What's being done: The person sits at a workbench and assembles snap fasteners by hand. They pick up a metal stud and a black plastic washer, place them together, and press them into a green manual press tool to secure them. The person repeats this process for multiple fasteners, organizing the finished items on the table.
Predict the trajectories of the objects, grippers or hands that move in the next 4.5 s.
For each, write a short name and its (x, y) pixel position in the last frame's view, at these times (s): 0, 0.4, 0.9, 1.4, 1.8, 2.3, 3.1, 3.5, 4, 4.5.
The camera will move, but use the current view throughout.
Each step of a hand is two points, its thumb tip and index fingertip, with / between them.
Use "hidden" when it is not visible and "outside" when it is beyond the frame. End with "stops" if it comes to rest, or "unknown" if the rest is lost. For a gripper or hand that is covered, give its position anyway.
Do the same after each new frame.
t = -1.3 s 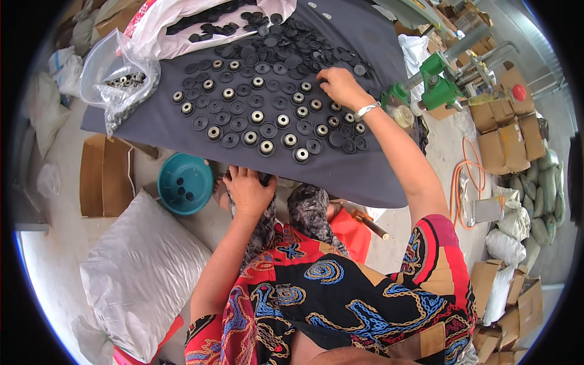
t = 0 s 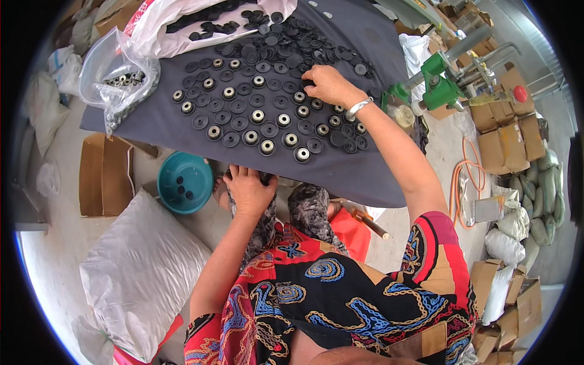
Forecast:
left hand: (272, 176)/(255, 158) (273, 179)/(256, 160) (271, 175)/(252, 156) (267, 178)/(251, 162) (220, 157)/(218, 156) (193, 126)/(194, 134) unknown
right hand: (308, 90)/(305, 78) (311, 87)/(314, 81) (368, 93)/(365, 87) (386, 159)/(386, 151) (383, 166)/(383, 155) (380, 167)/(380, 156) (377, 165)/(378, 157) (379, 165)/(380, 156) (378, 170)/(380, 162) (354, 152)/(361, 139)

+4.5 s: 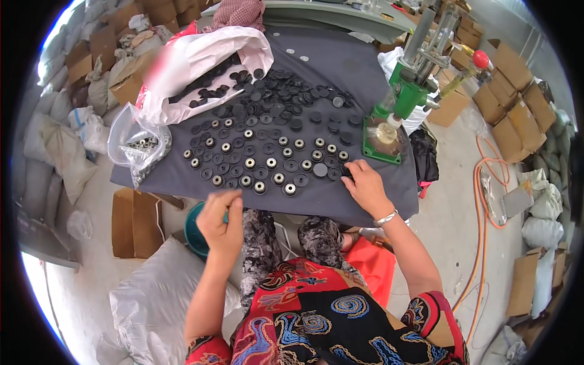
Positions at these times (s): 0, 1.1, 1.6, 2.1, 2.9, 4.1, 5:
black round plastic cap: (346, 171) (367, 184) (349, 155) (347, 154) (352, 155) hidden hidden
black round plastic cap: (334, 173) (334, 173) (334, 173) (334, 173) (348, 175) (340, 147) (336, 144)
left hand: (236, 202)/(238, 194) (274, 214)/(257, 205) stops
right hand: (345, 179)/(348, 166) (368, 190)/(367, 176) (349, 162)/(348, 149) (349, 163)/(347, 149) (346, 185)/(346, 167) (342, 158)/(340, 143) (338, 167)/(334, 161)

